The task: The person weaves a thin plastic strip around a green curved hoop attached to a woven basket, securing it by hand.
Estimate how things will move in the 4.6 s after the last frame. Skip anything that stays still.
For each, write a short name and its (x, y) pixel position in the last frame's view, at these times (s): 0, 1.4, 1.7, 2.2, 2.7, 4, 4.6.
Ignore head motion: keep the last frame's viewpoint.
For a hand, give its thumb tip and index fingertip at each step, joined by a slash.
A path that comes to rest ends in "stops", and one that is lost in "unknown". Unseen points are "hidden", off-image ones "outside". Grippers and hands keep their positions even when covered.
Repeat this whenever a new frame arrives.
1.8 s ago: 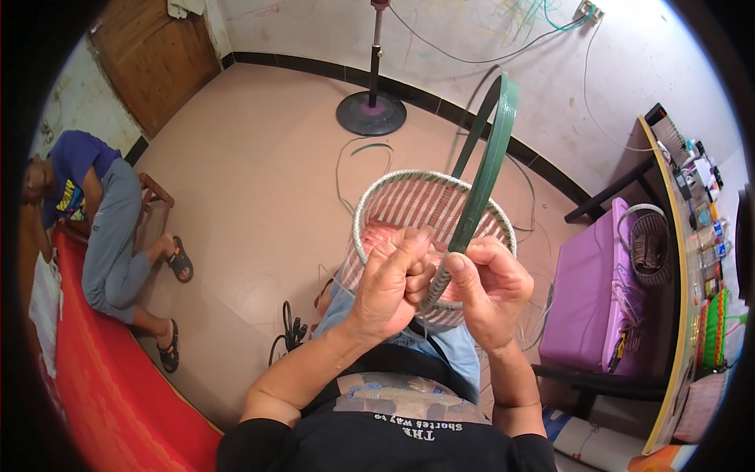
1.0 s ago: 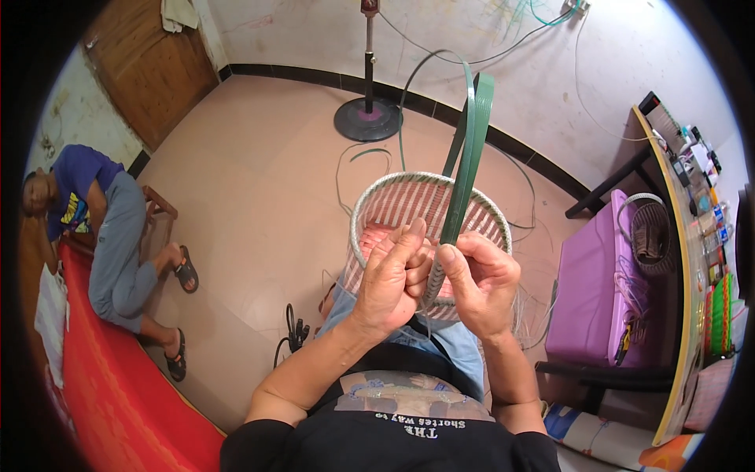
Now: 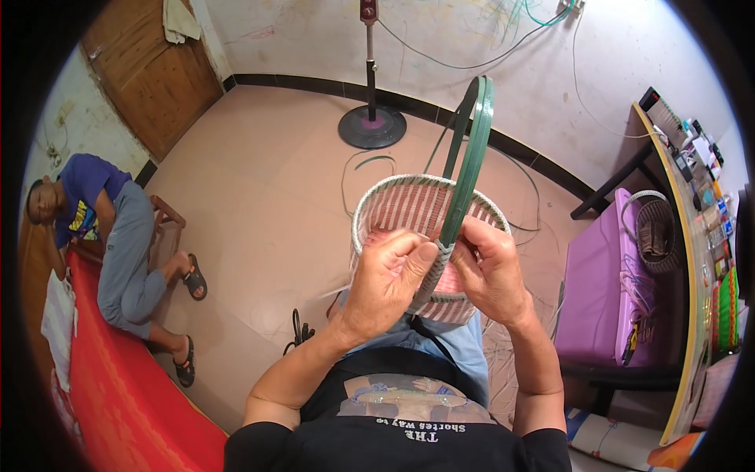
pink and white woven basket with green hoop handle: (431, 243) (431, 240) (435, 238) (437, 252) (438, 251) (434, 255) (438, 260)
thin pale plastic strip: (439, 250) (382, 285) (400, 286) (462, 271) (453, 222) (346, 238) (392, 195)
left hand: (435, 247)/(433, 247) (416, 269)/(420, 260) (432, 270)/(425, 237) (442, 244)/(437, 239) (432, 231)/(443, 234) (408, 228)/(408, 213) (453, 206)/(446, 181)
right hand: (448, 241)/(439, 228) (432, 262)/(450, 243) (436, 254)/(444, 241) (471, 205)/(463, 212) (446, 169)/(442, 176) (456, 233)/(459, 204) (463, 228)/(458, 203)

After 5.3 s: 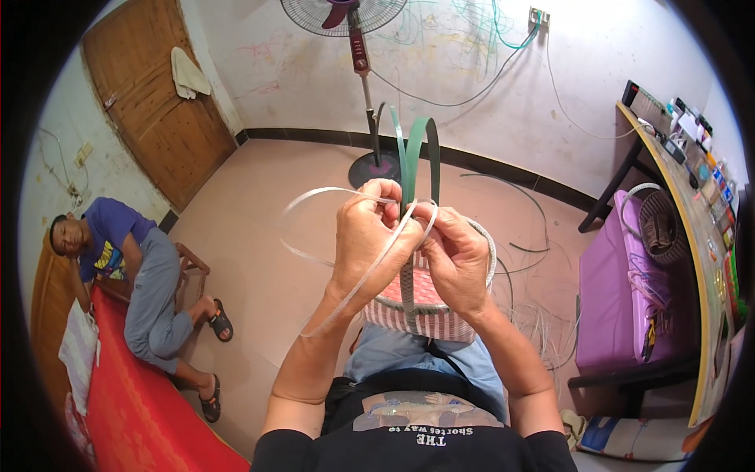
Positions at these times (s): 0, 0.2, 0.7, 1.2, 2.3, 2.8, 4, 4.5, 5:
pink and white woven basket with green hoop handle: (425, 278) (428, 280) (433, 280) (432, 277) (413, 267) (422, 265) (419, 262) (421, 263) (425, 258)
thin pale plastic strip: (383, 242) (385, 243) (403, 260) (414, 262) (485, 260) (471, 262) (447, 285) (444, 285) (425, 276)
left hand: (416, 219)/(405, 201) (423, 229)/(417, 212) (433, 278)/(417, 236) (434, 272)/(422, 213) (409, 235)/(412, 227) (436, 247)/(438, 239) (433, 269)/(442, 261) (421, 273)/(438, 264) (416, 275)/(429, 265)
right hand: (419, 230)/(413, 207) (417, 225)/(416, 198) (422, 239)/(412, 221) (420, 245)/(411, 226) (572, 331)/(575, 331) (504, 252)/(500, 256) (459, 302)/(476, 316) (457, 296)/(472, 306) (432, 292)/(430, 291)

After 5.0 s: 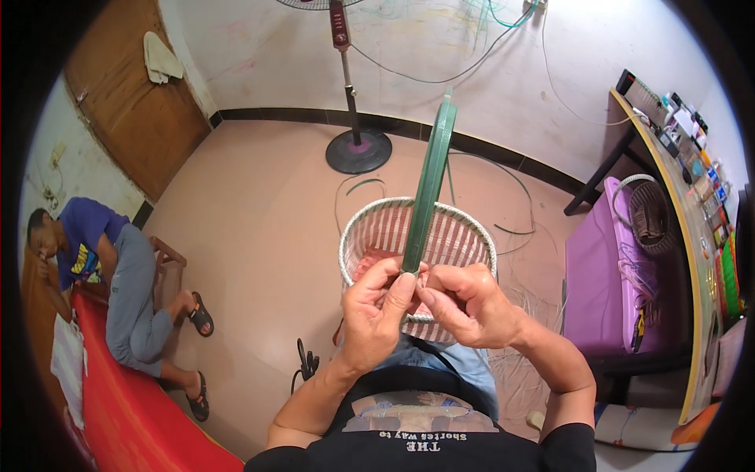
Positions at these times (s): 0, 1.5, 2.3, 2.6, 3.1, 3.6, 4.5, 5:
pink and white woven basket with green hoop handle: (418, 260) (416, 266) (398, 267) (395, 267) (395, 267) (397, 267) stops
thin pale plastic strip: (419, 281) (421, 284) (429, 281) (427, 276) (428, 277) (428, 281) (429, 282) (436, 287)
left hand: (409, 280)/(422, 268) (411, 282)/(428, 270) (405, 271)/(428, 263) (404, 270)/(424, 262) (413, 275)/(433, 264) (418, 281)/(438, 266) (419, 279)/(424, 266) (418, 281)/(426, 262)
right hand: (427, 300)/(424, 298) (433, 293)/(436, 310) (441, 291)/(443, 304) (438, 288)/(435, 262) (440, 285)/(435, 262) (438, 291)/(438, 275) (436, 291)/(436, 292) (445, 303)/(441, 301)

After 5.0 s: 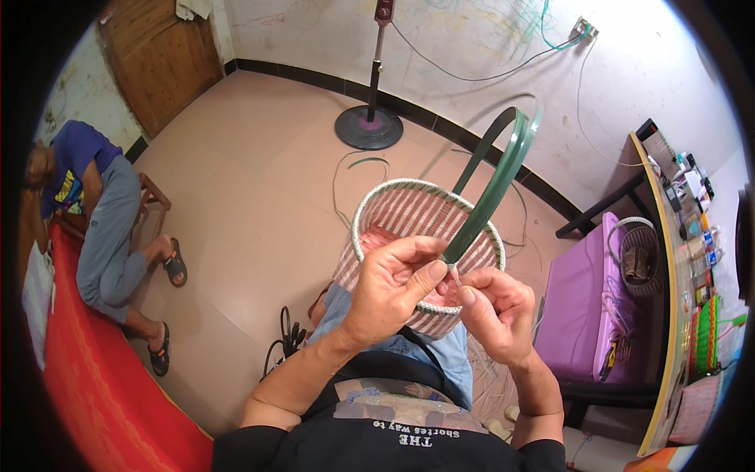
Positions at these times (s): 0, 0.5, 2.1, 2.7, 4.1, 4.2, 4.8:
pink and white woven basket with green hoop handle: (426, 250) (431, 252) (432, 262) (439, 265) (436, 264) (434, 264) (452, 283)
thin pale plastic strip: (455, 277) (458, 284) (484, 283) (478, 245) (465, 299) (490, 271) (516, 239)
left hand: (442, 268)/(452, 250) (448, 275)/(456, 260) (416, 227)/(430, 235) (426, 226)/(436, 235) (430, 230)/(447, 220) (426, 227)/(442, 217) (455, 237)/(470, 203)
right hand: (462, 295)/(458, 293) (470, 294)/(454, 299) (524, 379)/(523, 381) (500, 242)/(502, 218) (478, 336)/(452, 327) (485, 317)/(470, 304) (490, 235)/(493, 222)

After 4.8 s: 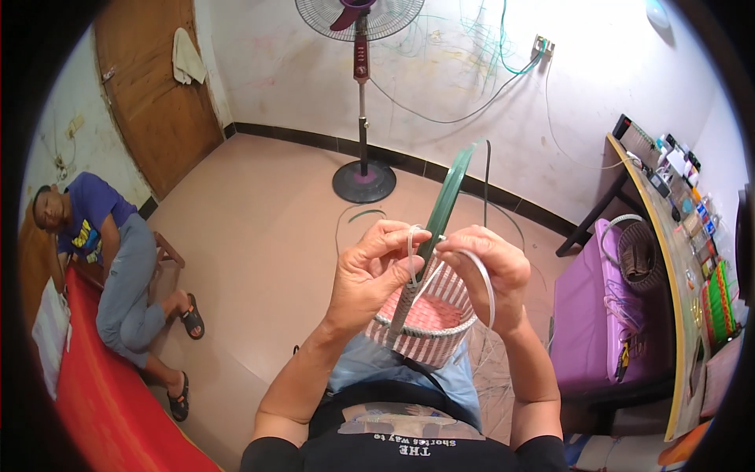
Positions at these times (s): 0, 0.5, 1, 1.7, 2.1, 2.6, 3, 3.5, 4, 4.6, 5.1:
pink and white woven basket with green hoop handle: (422, 301) (438, 293) (442, 292) (438, 299) (430, 297) (421, 302) (419, 300) (435, 288) (464, 297) (483, 301) (465, 299)
thin pale plastic strip: (470, 257) (466, 256) (442, 286) (465, 237) (450, 239) (435, 231) (435, 257) (397, 287) (414, 343) (412, 247) (470, 278)
left hand: (420, 264)/(427, 235) (419, 232)/(417, 220) (411, 240)/(406, 231) (399, 244)/(401, 233) (398, 260)/(409, 247) (406, 255)/(411, 235) (377, 245)/(382, 237) (266, 227)/(264, 237) (291, 267)/(289, 260) (235, 286)/(235, 283) (314, 278)/(317, 266)
right hand: (447, 257)/(446, 246) (466, 219)/(462, 216) (423, 242)/(417, 237) (419, 228)/(419, 227) (421, 240)/(418, 234) (419, 257)/(415, 248) (407, 268)/(406, 246) (394, 286)/(415, 239) (412, 260)/(416, 255) (507, 228)/(498, 215) (462, 282)/(459, 259)

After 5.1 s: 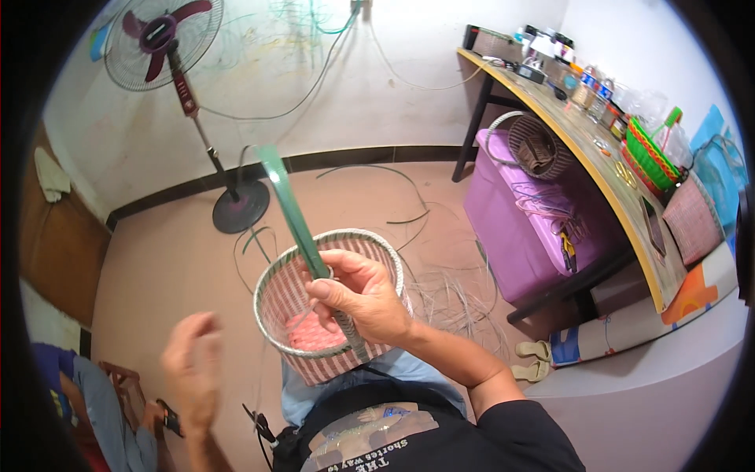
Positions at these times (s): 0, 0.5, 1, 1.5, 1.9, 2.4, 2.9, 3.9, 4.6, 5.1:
pink and white woven basket with green hoop handle: (330, 302) (317, 304) (320, 309) (313, 308) (311, 310) (312, 313) (315, 313) (322, 310) (318, 316) (316, 322)
thin pale plastic strip: (324, 277) (329, 322) (310, 330) (316, 334) (315, 342) (321, 343) (328, 333) (307, 413) (341, 384) (331, 290)
left hand: (203, 346)/(201, 333) (314, 328)/(316, 333) (293, 337)/(294, 343) (317, 343)/(318, 343) (311, 346)/(316, 348) (318, 352)/(321, 354) (318, 359)/(323, 362) (307, 343)/(334, 326) (316, 334)/(340, 326) (326, 322)/(331, 328)
right hand: (317, 287)/(304, 265) (332, 333)/(316, 305) (329, 330)/(318, 312) (321, 335)/(315, 324) (323, 339)/(310, 326) (330, 336)/(324, 325) (332, 347)/(331, 323) (327, 378)/(316, 371) (341, 349)/(333, 340) (338, 259)/(334, 266)

